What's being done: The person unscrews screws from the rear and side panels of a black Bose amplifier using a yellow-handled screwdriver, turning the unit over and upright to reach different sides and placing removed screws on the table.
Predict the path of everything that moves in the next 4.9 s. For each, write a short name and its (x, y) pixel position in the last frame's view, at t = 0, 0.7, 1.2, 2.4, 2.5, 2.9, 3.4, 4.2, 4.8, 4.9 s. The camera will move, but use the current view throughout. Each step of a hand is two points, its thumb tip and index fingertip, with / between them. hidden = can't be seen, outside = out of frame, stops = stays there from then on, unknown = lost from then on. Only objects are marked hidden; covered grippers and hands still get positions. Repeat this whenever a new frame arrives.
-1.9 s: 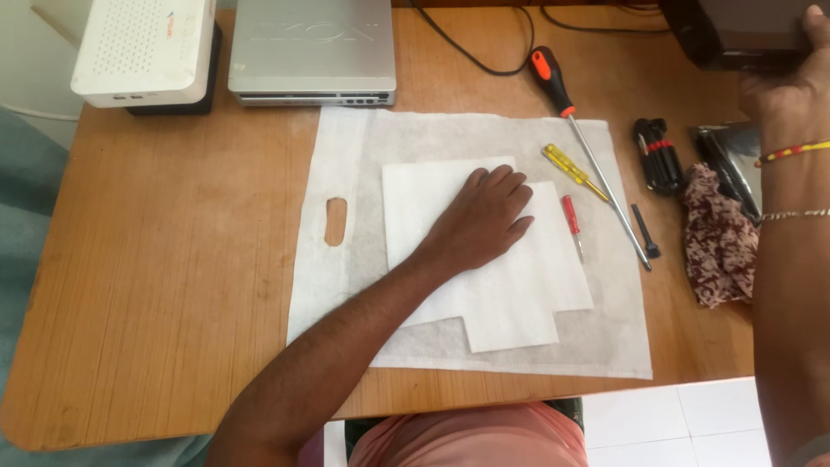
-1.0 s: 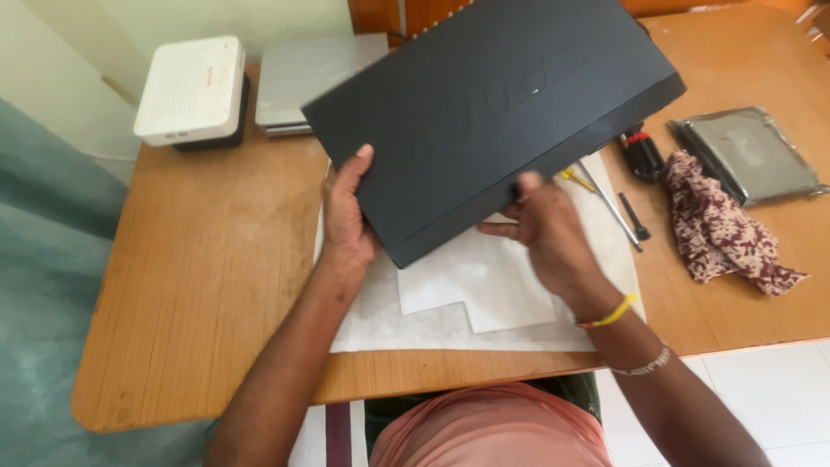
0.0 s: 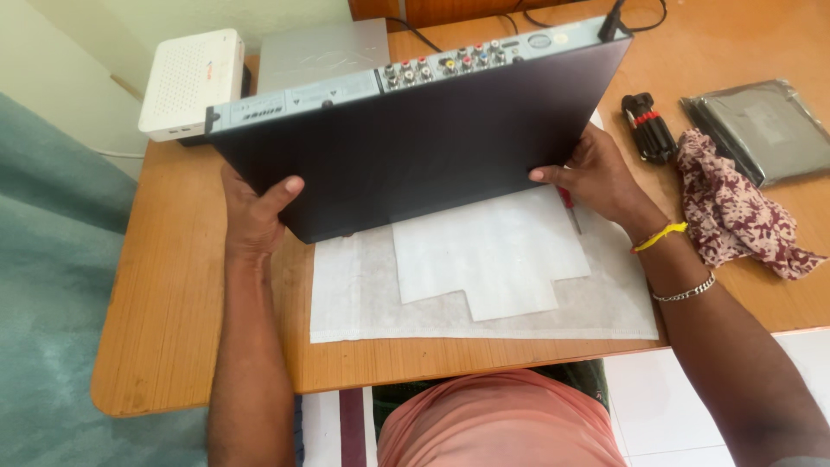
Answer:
black Bose amplifier: (421, 136) (438, 157) (439, 154) (439, 155) (433, 156) (425, 156) stops
yellow-handled screwdriver: hidden hidden hidden (752, 35) (777, 4) outside outside outside outside outside
left hand: (303, 181)/(286, 142) (320, 181)/(290, 138) (501, 158)/(464, 101) (545, 83)/(530, 78) (562, 91)/(542, 73) (644, 30)/(606, 43) (622, 19)/(615, 38) (650, 14)/(628, 31) stops
right hand: (531, 172)/(535, 134) (538, 174)/(538, 147) (543, 179)/(539, 143) (757, 39)/outside outside outside outside outside outside outside

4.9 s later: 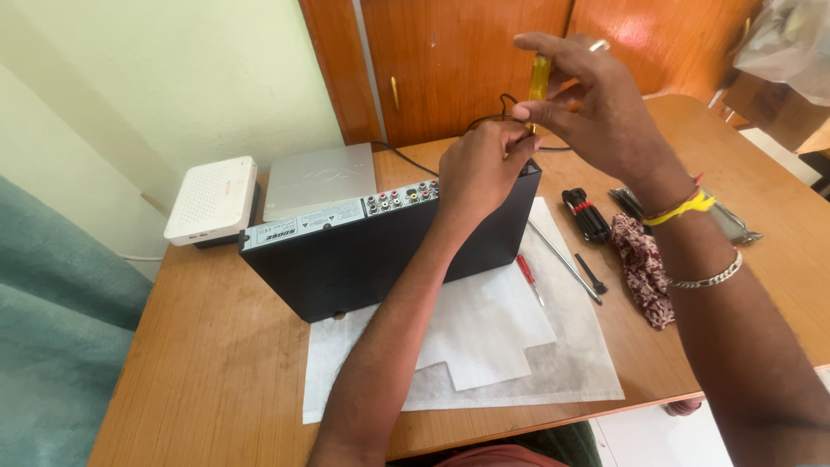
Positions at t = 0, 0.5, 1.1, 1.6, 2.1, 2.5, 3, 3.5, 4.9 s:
yellow-handled screwdriver: (537, 101) (536, 106) (540, 97) (538, 99) (538, 100) (539, 97) (544, 95) (565, 138) (548, 139)
left hand: (542, 140)/(529, 152) (540, 139)/(528, 152) (538, 133)/(528, 145) (539, 132)/(528, 146) (542, 134)/(522, 154) (542, 134)/(524, 152) (544, 131)/(521, 155) (527, 133)/(527, 133) (485, 194)/(466, 172)
right hand: (525, 109)/(524, 48) (520, 106)/(527, 52) (536, 93)/(537, 46) (526, 101)/(530, 45) (520, 107)/(532, 39) (526, 104)/(534, 38) (531, 100)/(544, 39) (537, 151)/(535, 145) (528, 156)/(526, 151)

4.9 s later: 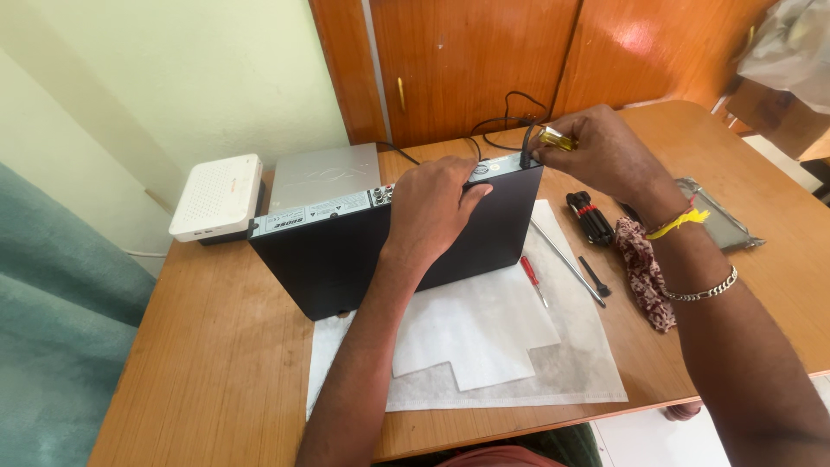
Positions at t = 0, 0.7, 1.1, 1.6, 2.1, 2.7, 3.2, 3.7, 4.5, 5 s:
yellow-handled screwdriver: (554, 139) (556, 137) (558, 136) (554, 138) (554, 213) (591, 176) (528, 113) (489, 115) (473, 120) (465, 117)
left hand: (492, 192)/(472, 171) (493, 192)/(471, 176) (492, 194)/(471, 175) (492, 194)/(471, 175) (493, 195)/(472, 177) (487, 174)/(474, 176) (460, 169)/(475, 157) (458, 168)/(463, 166) (468, 172)/(464, 171) (470, 170)/(469, 168)
right hand: (534, 156)/(532, 151) (534, 156)/(536, 152) (534, 156)/(535, 150) (535, 156)/(536, 152) (541, 230)/(545, 225) (581, 185)/(570, 177) (515, 128)/(515, 76) (475, 128)/(481, 49) (458, 138)/(467, 52) (451, 139)/(457, 57)

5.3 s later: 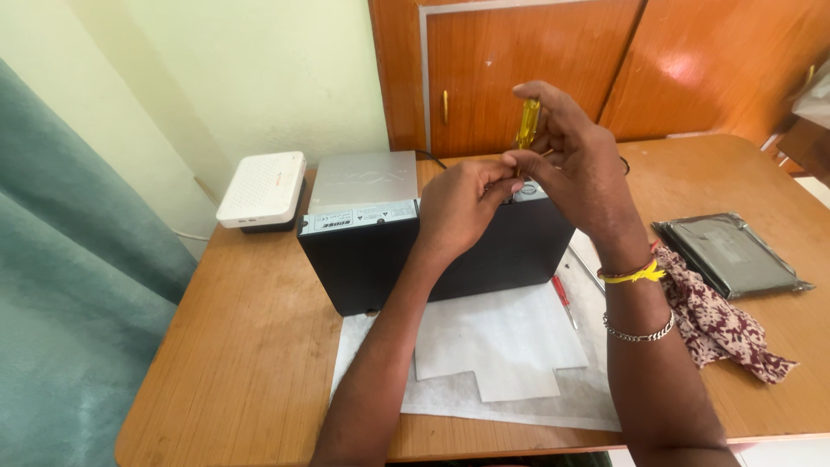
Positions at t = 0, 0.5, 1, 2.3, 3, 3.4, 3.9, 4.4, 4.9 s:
black Bose amplifier: (438, 252) (441, 251) (442, 251) (439, 237) (439, 234) (438, 233) (439, 232) (438, 237) (439, 239)
yellow-handled screwdriver: (525, 136) (523, 138) (529, 137) (526, 138) (522, 144) (523, 139) (530, 139) (526, 148) (549, 140)
left hand: (523, 183)/(520, 184) (525, 185)/(519, 186) (529, 188)/(514, 193) (522, 184)/(519, 173) (522, 185)/(515, 178) (521, 183)/(516, 177) (521, 182)/(516, 178) (518, 190)/(511, 188) (506, 206)/(509, 191)
right hand: (510, 156)/(518, 89) (511, 160)/(510, 98) (512, 145)/(529, 92) (516, 154)/(519, 92) (512, 161)/(520, 94) (515, 156)/(524, 87) (517, 160)/(528, 86) (513, 166)/(523, 90) (538, 152)/(568, 65)

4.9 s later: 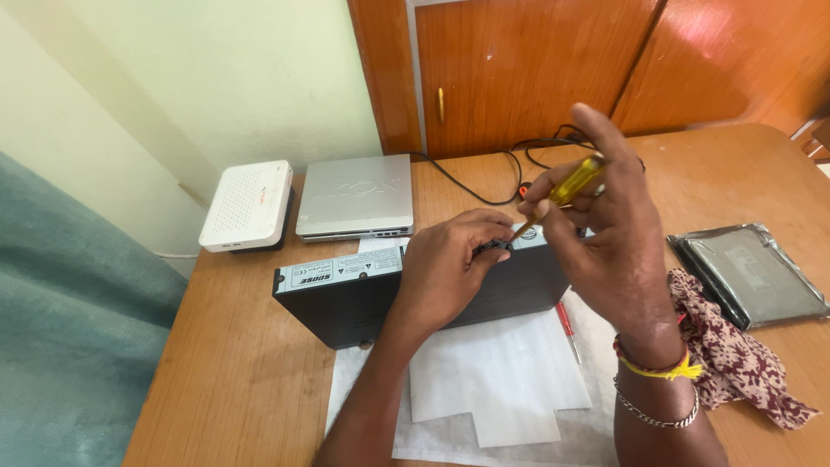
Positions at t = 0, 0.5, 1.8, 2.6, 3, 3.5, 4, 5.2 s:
black Bose amplifier: (431, 292) (427, 293) (449, 288) (445, 276) (447, 276) (439, 280) (417, 288) (426, 278)
yellow-handled screwdriver: (558, 197) (560, 199) (456, 372) (589, 331) (613, 302) (618, 268) (473, 189) (354, 211)
left hand: (507, 255)/(510, 237) (517, 255)/(503, 246) (505, 269)/(494, 244) (461, 252)/(458, 244) (464, 244)/(469, 240) (430, 236)/(435, 245) (402, 230)/(410, 243) (366, 261)/(376, 254)
right hand: (545, 208)/(583, 110) (547, 210)/(541, 190) (454, 369)/(445, 360) (581, 330)/(572, 314) (599, 304)/(605, 287) (583, 272)/(590, 242) (455, 196)/(452, 164) (347, 234)/(337, 162)

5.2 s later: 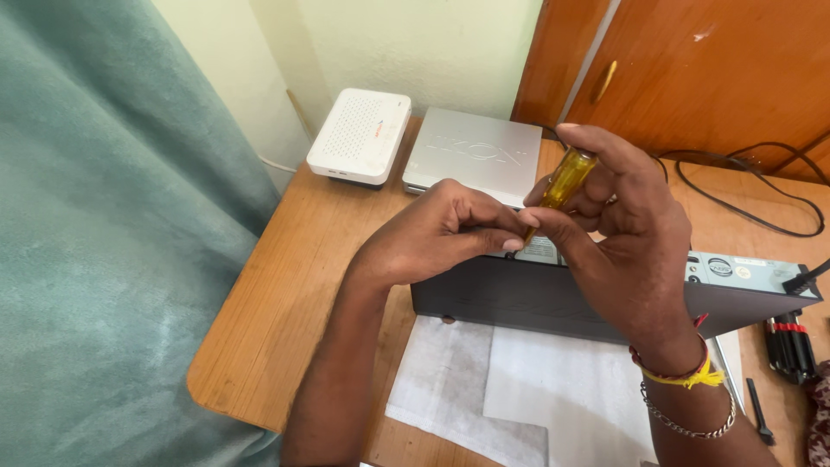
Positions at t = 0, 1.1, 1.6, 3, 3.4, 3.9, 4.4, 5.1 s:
yellow-handled screwdriver: (558, 191) (547, 186) (541, 185) (535, 180) (536, 176) (530, 177) (535, 180) (528, 189)
left hand: (523, 245)/(530, 239) (527, 240)/(531, 235) (526, 242)/(527, 240) (524, 236)/(523, 234) (521, 233)/(527, 228) (519, 231)/(520, 226) (521, 232)/(524, 227) (523, 234)/(525, 233)
right hand: (530, 212)/(568, 127) (523, 208)/(550, 122) (515, 215)/(537, 129) (521, 208)/(522, 129) (514, 200)/(515, 148) (510, 194)/(519, 142) (502, 208)/(512, 153) (513, 223)/(506, 192)

